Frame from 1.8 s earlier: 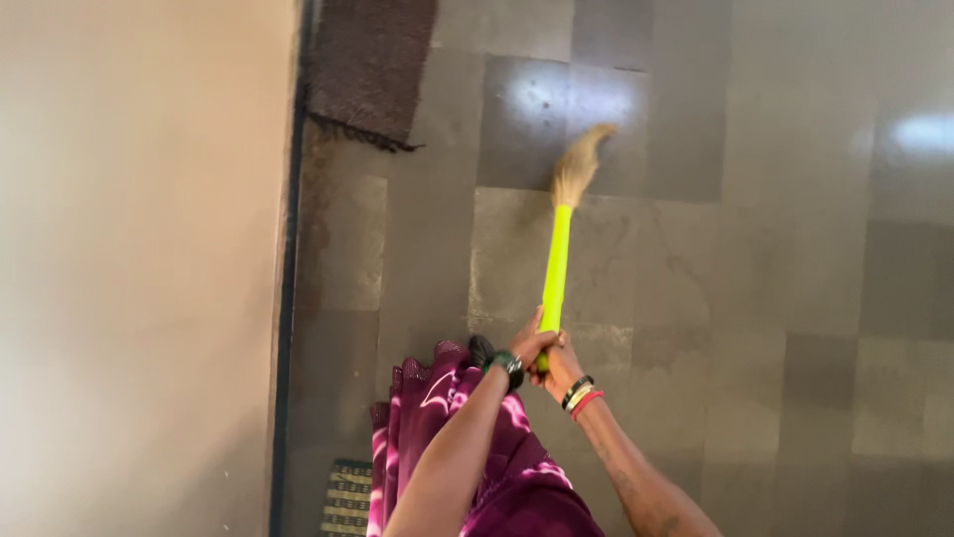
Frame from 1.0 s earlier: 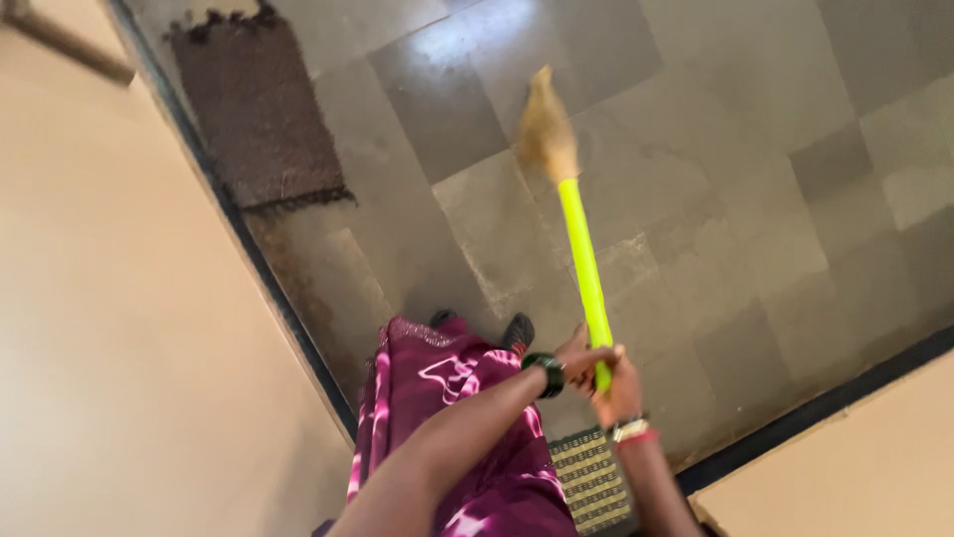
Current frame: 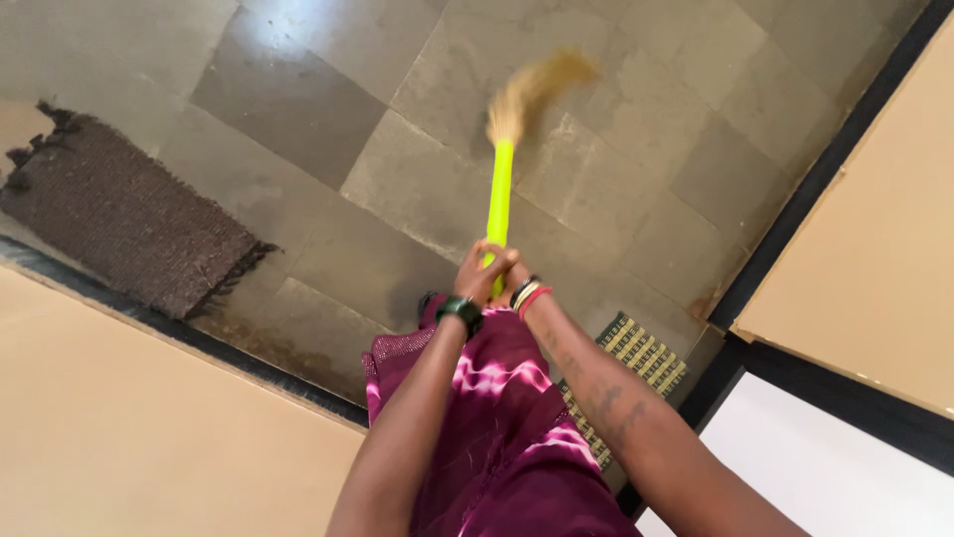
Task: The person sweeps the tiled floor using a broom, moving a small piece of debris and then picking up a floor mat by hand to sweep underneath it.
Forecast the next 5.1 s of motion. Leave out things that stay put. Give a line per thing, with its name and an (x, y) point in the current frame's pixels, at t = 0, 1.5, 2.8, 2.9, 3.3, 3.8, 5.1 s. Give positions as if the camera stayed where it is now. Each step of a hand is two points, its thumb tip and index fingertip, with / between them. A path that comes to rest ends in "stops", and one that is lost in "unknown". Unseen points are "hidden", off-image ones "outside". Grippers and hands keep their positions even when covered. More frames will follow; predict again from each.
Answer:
grass broom with neon green handle: (502, 167) (544, 205) outside outside (815, 4) outside outside
left hand: (509, 263)/(491, 251) (516, 274)/(512, 273) (662, 37)/(646, 37) (679, 5)/outside (769, 68)/(739, 69) outside outside
right hand: (498, 267)/(485, 273) (497, 268)/(490, 269) (639, 26)/(627, 33) outside (746, 53)/(728, 62) outside outside

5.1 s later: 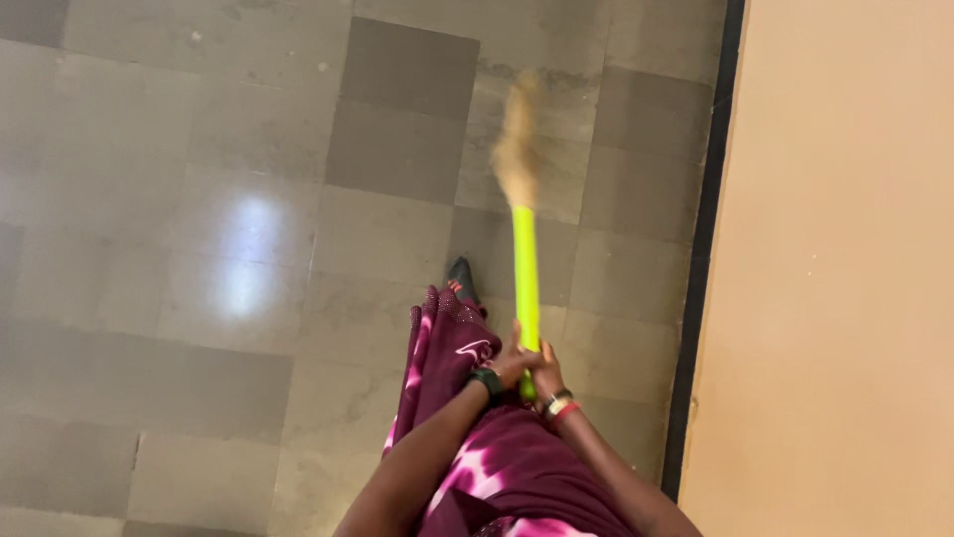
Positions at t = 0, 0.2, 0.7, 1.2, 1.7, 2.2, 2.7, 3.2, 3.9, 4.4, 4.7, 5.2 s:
grass broom with neon green handle: (525, 236) (566, 268) (443, 119) (567, 147) outside (606, 30) outside outside outside outside outside outside
left hand: (542, 350)/(522, 319) (569, 331)/(550, 313) (482, 198)/(470, 196) (569, 202)/(556, 202) (522, 77)/(508, 78) (611, 73)/(599, 86) outside outside outside outside outside outside
right hand: (521, 341)/(525, 330) (541, 322)/(533, 321) (466, 198)/(464, 200) (547, 197)/(538, 203) (505, 76)/(503, 81) (593, 71)/(581, 84) outside outside outside outside outside outside

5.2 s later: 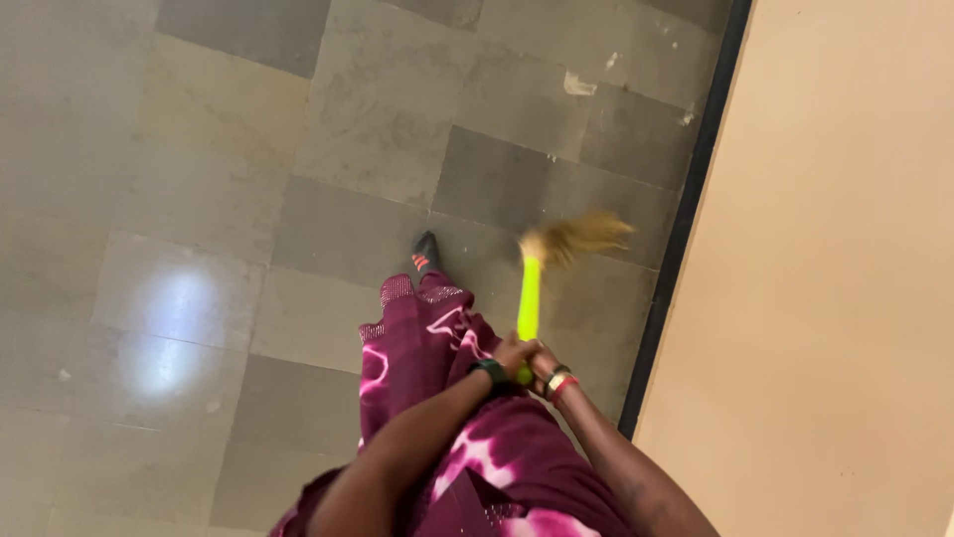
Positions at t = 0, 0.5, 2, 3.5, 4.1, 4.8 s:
grass broom with neon green handle: (531, 277) (468, 90) (570, 26) outside outside outside
left hand: (538, 342)/(527, 336) (512, 224)/(480, 199) (595, 94)/(584, 97) outside outside outside
right hand: (518, 338)/(507, 340) (496, 212)/(497, 203) (576, 99)/(567, 105) outside outside outside

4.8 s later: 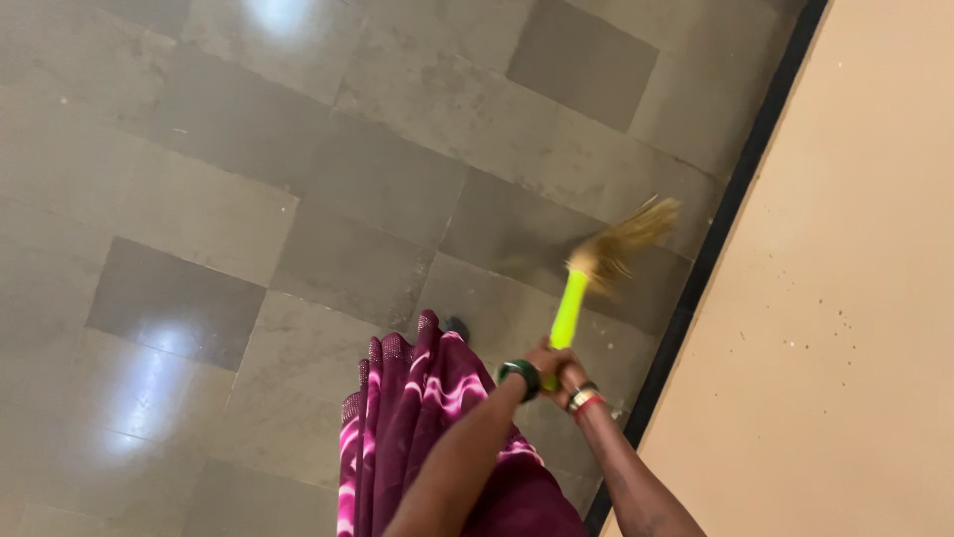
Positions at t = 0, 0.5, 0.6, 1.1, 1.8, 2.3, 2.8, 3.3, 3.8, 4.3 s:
grass broom with neon green handle: (572, 291) (501, 161) (551, 150) (679, 177) (723, 44) (705, 33) outside outside outside outside
left hand: (570, 357)/(558, 345) (535, 283)/(518, 264) (572, 289)/(548, 258) (672, 249)/(657, 253) (714, 179)/(688, 160) (707, 115)/(697, 119) (804, 36)/(752, 34) outside outside outside
right hand: (553, 346)/(538, 345) (523, 277)/(515, 270) (560, 283)/(556, 273) (650, 240)/(631, 244) (682, 177)/(679, 172) (689, 108)/(678, 117) (789, 23)/(772, 24) outside outside outside

